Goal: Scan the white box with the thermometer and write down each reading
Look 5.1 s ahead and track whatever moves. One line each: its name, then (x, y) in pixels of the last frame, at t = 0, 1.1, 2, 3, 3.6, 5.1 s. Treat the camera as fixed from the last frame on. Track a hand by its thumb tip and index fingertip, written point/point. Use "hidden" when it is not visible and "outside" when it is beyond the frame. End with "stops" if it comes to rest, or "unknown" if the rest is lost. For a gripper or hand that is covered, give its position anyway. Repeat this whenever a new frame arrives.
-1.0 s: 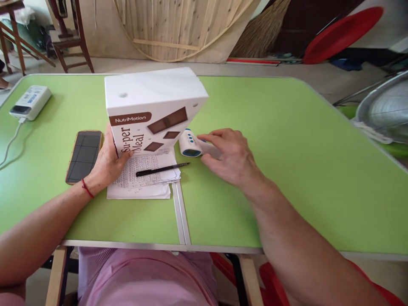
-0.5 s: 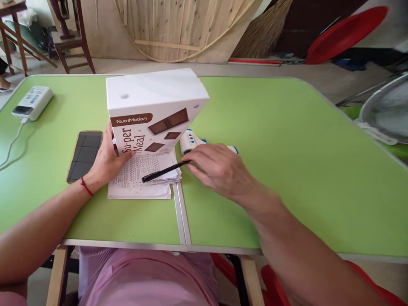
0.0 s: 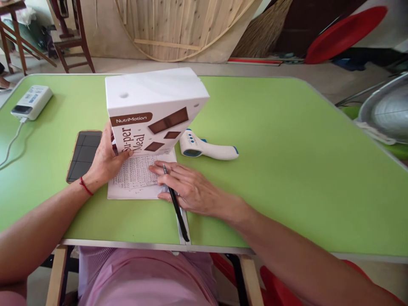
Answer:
black pen: (176, 204) (215, 163) (207, 170) (208, 170) (209, 170) (211, 168)
left hand: (135, 149)/(124, 131) (148, 181)/(156, 178) stops
right hand: (158, 194)/(158, 186) (175, 164)/(176, 164) (171, 167)/(173, 170) (173, 167)/(175, 170) stops

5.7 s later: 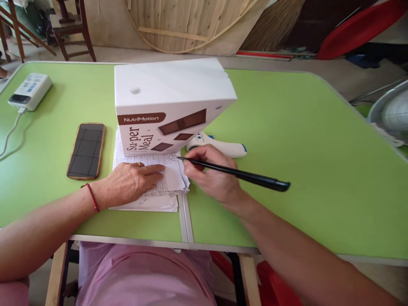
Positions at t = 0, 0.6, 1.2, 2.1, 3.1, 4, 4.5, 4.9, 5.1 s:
white Super Meal box: (170, 108) (170, 108) (170, 108) hidden (154, 110) (156, 108) (144, 92) (165, 104) (156, 96)
white and blue infrared thermometer: (215, 144) (215, 144) (215, 144) (209, 153) (179, 164) (180, 161) (206, 147) (202, 149) (200, 147)
black pen: (231, 172) (182, 175) (179, 181) (181, 185) stops
left hand: (153, 180)/(159, 177) (152, 185)/(149, 178) (154, 187)/(144, 183) unknown
right hand: (186, 161)/(185, 161) (200, 173)/(190, 171) (186, 179)/(181, 179) (205, 162)/(204, 145) (168, 182)/(174, 184) (168, 180)/(173, 182) (199, 169)/(196, 156) (203, 160)/(198, 144) (202, 158)/(196, 143)

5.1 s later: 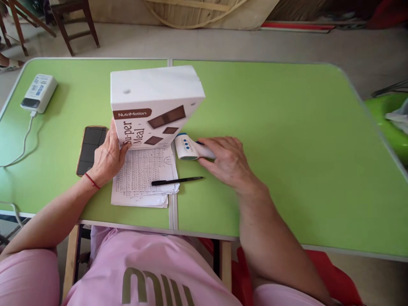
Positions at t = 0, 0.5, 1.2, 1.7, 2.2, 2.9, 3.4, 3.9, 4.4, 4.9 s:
black pen: (177, 180) (176, 181) (218, 171) (209, 175) (202, 175) (200, 176) (200, 176) (201, 175) (202, 175) (206, 173)
left hand: (129, 144)/(123, 132) (130, 148)/(114, 157) (138, 178)/(120, 170) (149, 186)/(158, 180) stops
right hand: (198, 157)/(194, 142) (186, 181)/(185, 184) (185, 168)/(184, 166) (176, 169)/(178, 167) (172, 170)/(175, 174) (171, 170)/(176, 174) (172, 170)/(176, 174) (172, 170)/(177, 174) (174, 168)/(178, 173) (177, 167)/(180, 172)

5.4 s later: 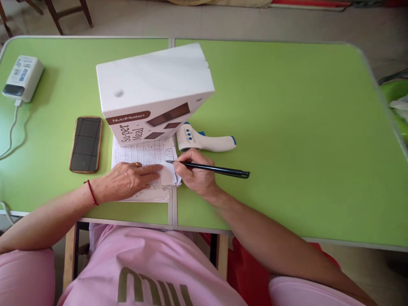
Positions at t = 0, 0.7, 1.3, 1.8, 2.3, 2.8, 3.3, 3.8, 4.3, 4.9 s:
white Super Meal box: (152, 96) (152, 96) (152, 96) (152, 96) (152, 96) (151, 95) (157, 105) stops
white and blue infrared thermometer: (202, 141) (202, 141) (202, 141) (202, 141) (202, 141) (198, 143) (173, 164) stops
black pen: (208, 167) (210, 168) (206, 168) (210, 184) (162, 177) (159, 174) stops
left hand: (149, 182)/(158, 175) (149, 183)/(158, 174) (147, 180)/(158, 175) (151, 177)/(152, 175) (135, 142)/(112, 105) (135, 139)/(123, 117) (136, 138)/(133, 122) (139, 143)/(132, 125) (140, 144)/(132, 122) (142, 146)/(134, 127)
right hand: (176, 162)/(180, 166) (177, 162)/(181, 167) (175, 161)/(179, 166) (193, 161)/(189, 160) (179, 172)/(170, 175) (197, 153)/(198, 136) (166, 184)/(167, 173) (168, 178)/(165, 171) stops

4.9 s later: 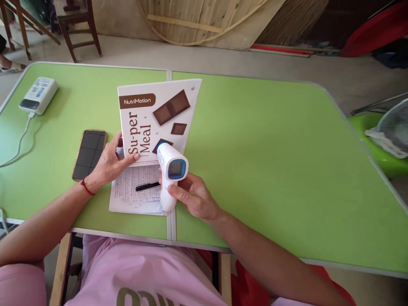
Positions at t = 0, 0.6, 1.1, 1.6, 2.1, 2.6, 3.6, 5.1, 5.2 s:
white Super Meal box: (157, 122) (159, 120) (152, 112) (145, 110) stops
white and blue infrared thermometer: (171, 173) (190, 161) (189, 159) (192, 158) stops
black pen: (154, 184) (154, 184) (154, 184) (159, 181) (244, 178) (201, 182) (195, 183) stops
left hand: (143, 157)/(136, 141) (141, 157)/(132, 138) (133, 151)/(123, 129) (135, 157)/(124, 153) (151, 213)/(162, 191) (149, 204)/(157, 186) stops
right hand: (168, 187)/(163, 181) (184, 181)/(184, 164) (190, 166)/(187, 152) (174, 180)/(170, 178) (194, 171)/(199, 170) (171, 175)/(174, 180) stops

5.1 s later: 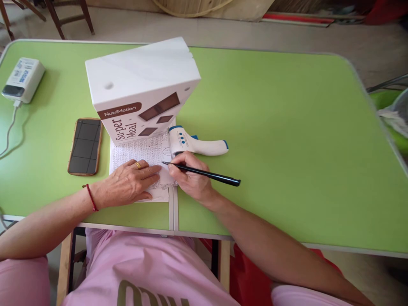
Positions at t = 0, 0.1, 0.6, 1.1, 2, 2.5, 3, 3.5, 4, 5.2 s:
white Super Meal box: (142, 91) (142, 91) (142, 91) (142, 91) (142, 91) (142, 91) (140, 93) (139, 94) (149, 114) (154, 113)
white and blue infrared thermometer: (194, 145) (194, 145) (194, 145) (194, 145) (194, 145) (194, 145) (194, 145) (194, 145) (191, 147) (169, 170)
black pen: (201, 173) (201, 173) (206, 172) (204, 172) (203, 171) (209, 193) (158, 177) (155, 180) stops
right hand: (170, 165)/(174, 170) (171, 165)/(175, 170) (173, 164)/(177, 169) (172, 164)/(177, 170) (172, 164)/(175, 169) (185, 165)/(183, 163) (178, 172)/(168, 174) (169, 176)/(168, 174) (190, 154)/(190, 134) (162, 187)/(162, 184)

